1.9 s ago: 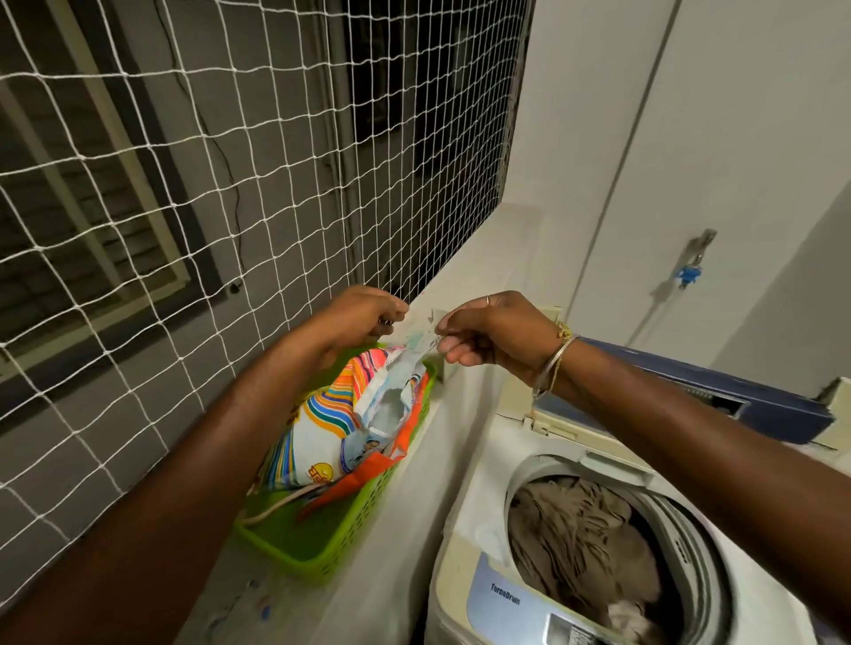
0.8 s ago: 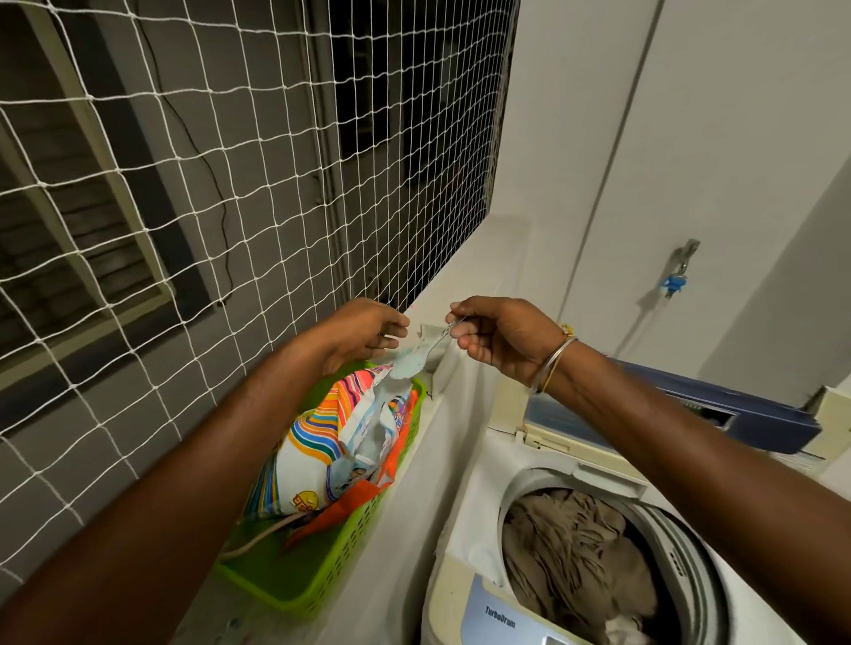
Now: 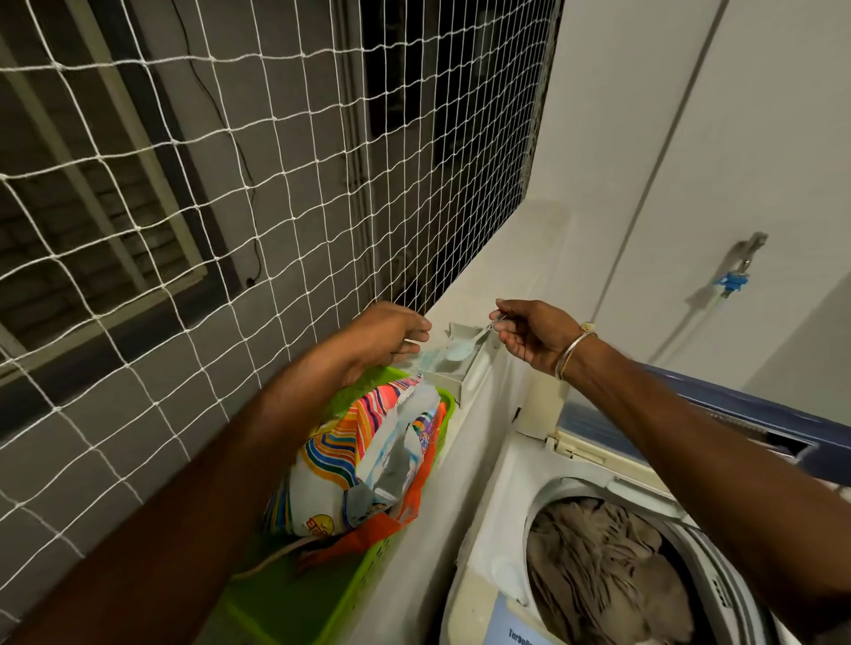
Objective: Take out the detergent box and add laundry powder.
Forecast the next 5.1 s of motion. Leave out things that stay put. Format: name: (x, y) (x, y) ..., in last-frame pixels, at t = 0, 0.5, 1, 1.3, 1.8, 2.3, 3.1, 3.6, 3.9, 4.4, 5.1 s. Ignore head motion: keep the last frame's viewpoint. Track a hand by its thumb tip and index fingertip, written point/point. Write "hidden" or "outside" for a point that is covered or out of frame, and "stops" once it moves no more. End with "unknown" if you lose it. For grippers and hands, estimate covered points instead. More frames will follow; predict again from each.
small plastic detergent spoon: (469, 343) (472, 351) (479, 341) (479, 344) (478, 340) (465, 352) (445, 383) (432, 403) (473, 366) (484, 341) (479, 341)
right hand: (496, 304)/(492, 317) (491, 304)/(487, 322) (498, 294)/(493, 312) (503, 297)/(496, 314) (512, 293)/(502, 306) (503, 291)/(490, 312) (384, 414)/(382, 437) (460, 360)/(451, 376) (503, 327)/(495, 342) (519, 293)/(511, 312) (517, 306)/(500, 314)

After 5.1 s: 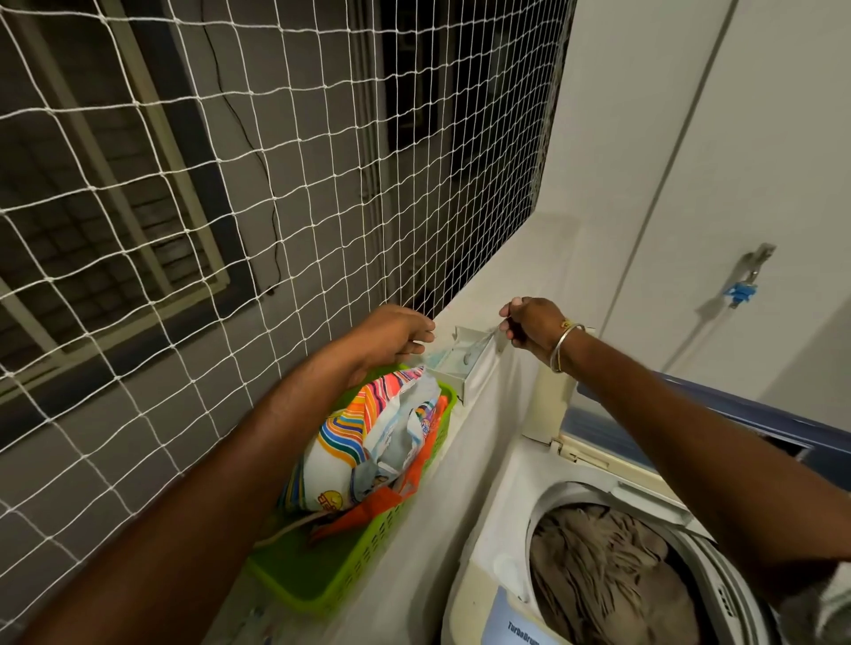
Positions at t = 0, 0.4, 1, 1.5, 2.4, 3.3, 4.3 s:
white detergent drawer box: (461, 360) (461, 360) (461, 360) (461, 360) (488, 340) (530, 397) (667, 528)
left hand: (425, 324)/(435, 329) (423, 323)/(434, 328) (429, 314)/(437, 321) (477, 284)/(481, 287) (470, 335)/(432, 327) (506, 423)/(476, 400) (634, 514)/(619, 500)
right hand: (518, 310)/(503, 317) (519, 294)/(509, 307) (415, 382)/(410, 392) (487, 299)/(492, 313) (486, 326)/(493, 333) (567, 385)/(559, 383) (704, 533)/(696, 530)

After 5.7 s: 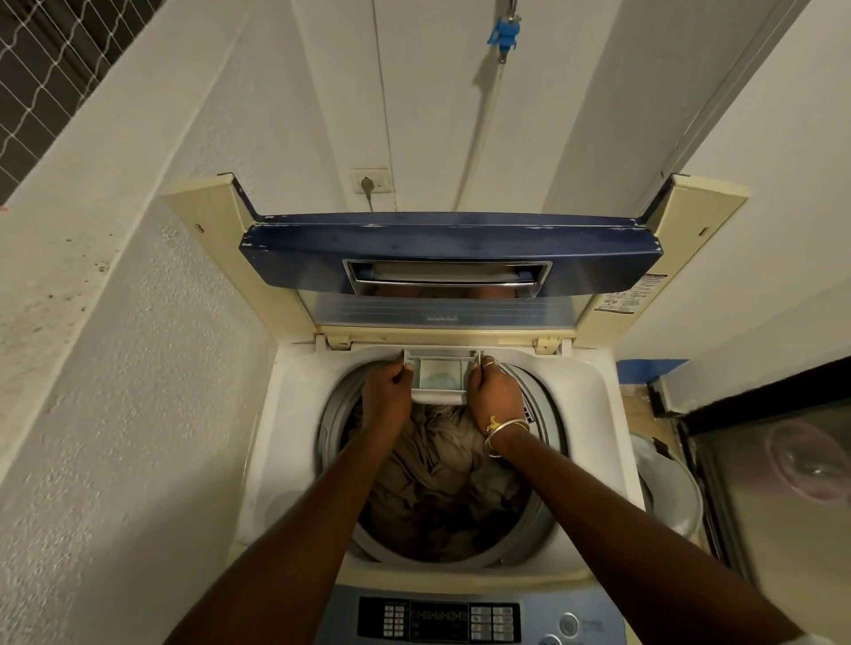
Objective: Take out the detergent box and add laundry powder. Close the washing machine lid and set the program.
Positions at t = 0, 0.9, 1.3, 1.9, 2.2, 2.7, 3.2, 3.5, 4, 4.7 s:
white detergent drawer box: (440, 376) (443, 368) (443, 361) (440, 358) (438, 359) (438, 359) hidden hidden hidden hidden
blue and cream folding washing machine lid: (447, 279) (447, 279) (447, 279) (447, 279) (447, 279) (447, 279) (447, 279) (446, 285) (449, 347) (448, 436)
left hand: (407, 366)/(405, 356) (407, 354)/(412, 360) (400, 372)/(411, 371) (411, 373)/(417, 363) (415, 395)/(408, 382) (402, 461)/(391, 411) (396, 349)/(404, 305) (400, 346)/(412, 286) (393, 406)/(401, 390) (394, 578)/(406, 578)
right hand: (477, 362)/(475, 374) (485, 358)/(481, 373) (475, 367)/(459, 367) (472, 372)/(457, 367) (468, 380)/(463, 387) (435, 441)/(446, 395) (446, 339)/(462, 287) (450, 322)/(463, 291) (454, 412)/(472, 405) (464, 578)/(475, 571)

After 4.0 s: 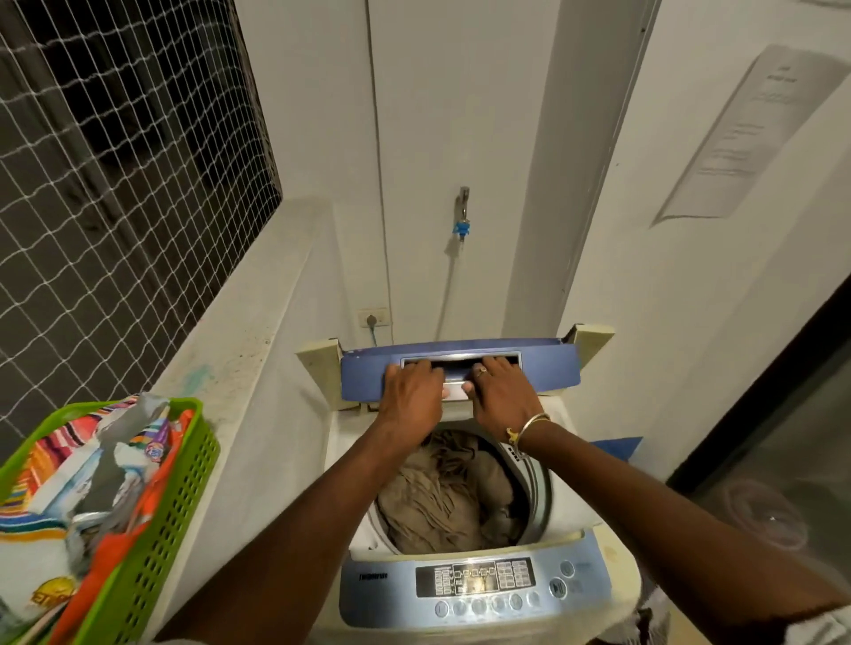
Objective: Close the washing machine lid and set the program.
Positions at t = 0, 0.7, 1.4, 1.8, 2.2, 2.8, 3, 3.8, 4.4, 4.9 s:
blue and cream folding washing machine lid: (459, 370) (462, 444) (458, 454) stops
left hand: (436, 390)/(439, 384) (441, 527)/(449, 530) (436, 591)/(443, 533) (450, 626)/(440, 576) outside/(465, 629) outside outside outside/(461, 618) outside/(463, 640) outside
right hand: (469, 384)/(477, 386) (487, 509)/(494, 518) (489, 559)/(484, 533) (500, 597)/(511, 549) outside/(531, 605) outside outside/(531, 642) (563, 631)/(566, 587) outside/(561, 614) outside/(545, 636)

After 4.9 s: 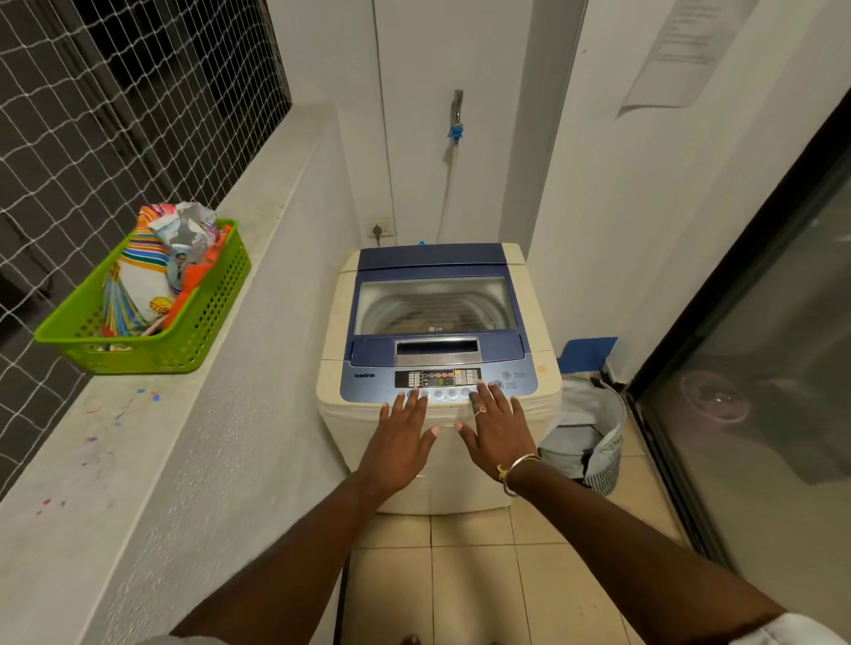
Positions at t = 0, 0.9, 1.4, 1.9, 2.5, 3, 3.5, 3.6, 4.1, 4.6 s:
left hand: (435, 425)/(423, 392) (435, 431)/(423, 394) (430, 429)/(418, 395) (420, 429)/(408, 396) (402, 427)/(390, 397) (407, 423)/(396, 394) (418, 435)/(408, 405) (422, 436)/(410, 405) (430, 437)/(420, 405) (438, 437)/(425, 406)
right hand: (460, 420)/(474, 389) (455, 421)/(468, 388) (449, 419)/(463, 389) (434, 424)/(447, 395) (408, 429)/(421, 399) (415, 428)/(422, 399) (434, 443)/(450, 411) (437, 442)/(452, 409) (436, 443)/(450, 412) (443, 437)/(459, 407)

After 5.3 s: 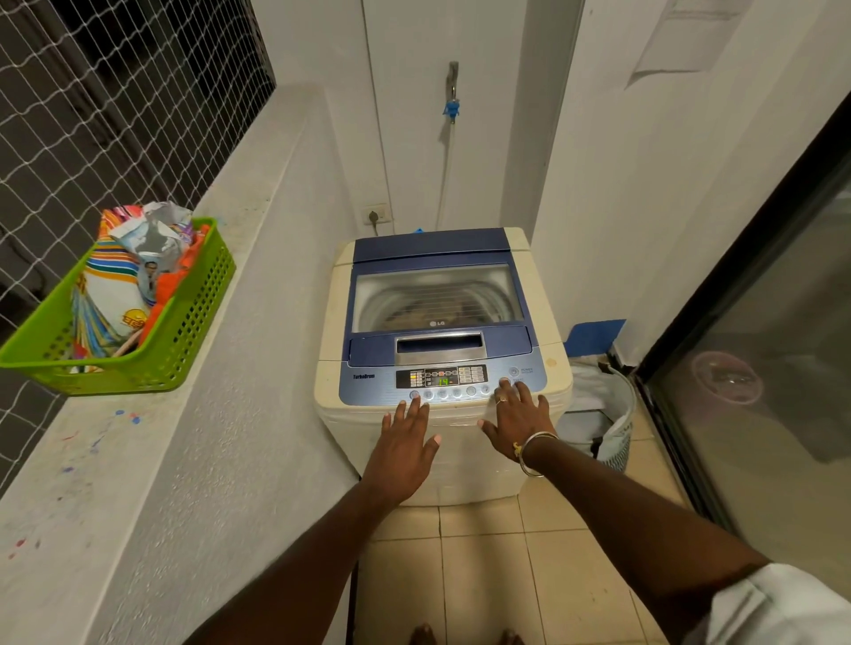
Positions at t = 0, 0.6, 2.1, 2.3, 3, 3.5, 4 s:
left hand: (437, 434)/(425, 400) (440, 429)/(428, 397) (421, 441)/(409, 406) (422, 439)/(410, 404) (424, 440)/(411, 405) (425, 439)/(413, 403) (417, 436)/(406, 401)
right hand: (481, 418)/(498, 389) (480, 417)/(497, 389) (439, 446)/(462, 398) (439, 444)/(462, 397) (445, 445)/(465, 400) (446, 444)/(466, 401) (439, 440)/(459, 399)

